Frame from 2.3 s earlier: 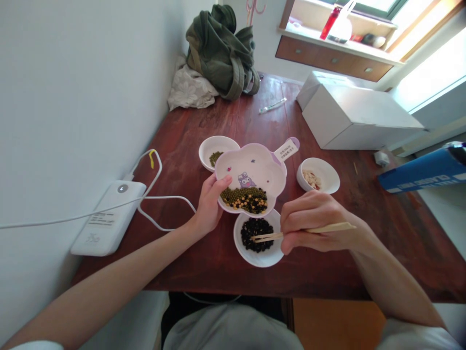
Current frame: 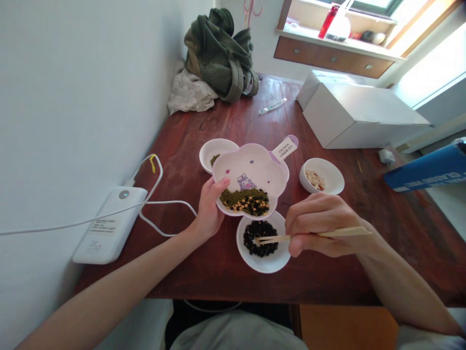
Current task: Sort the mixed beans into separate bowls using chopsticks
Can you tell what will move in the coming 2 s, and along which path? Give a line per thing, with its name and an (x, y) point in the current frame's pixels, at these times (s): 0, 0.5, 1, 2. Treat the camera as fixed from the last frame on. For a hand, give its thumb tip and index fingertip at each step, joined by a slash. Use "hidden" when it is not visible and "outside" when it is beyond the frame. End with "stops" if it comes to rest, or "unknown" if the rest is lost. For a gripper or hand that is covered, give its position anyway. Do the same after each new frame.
flower-shaped dish of mixed beans: (250, 181) (230, 165) (205, 205) (209, 230)
pair of wooden chopsticks: (313, 235) (329, 238) (343, 241) (293, 252)
left hand: (231, 177)/(237, 172) (209, 154)/(214, 147) (195, 211)/(180, 190) (199, 232)/(181, 208)

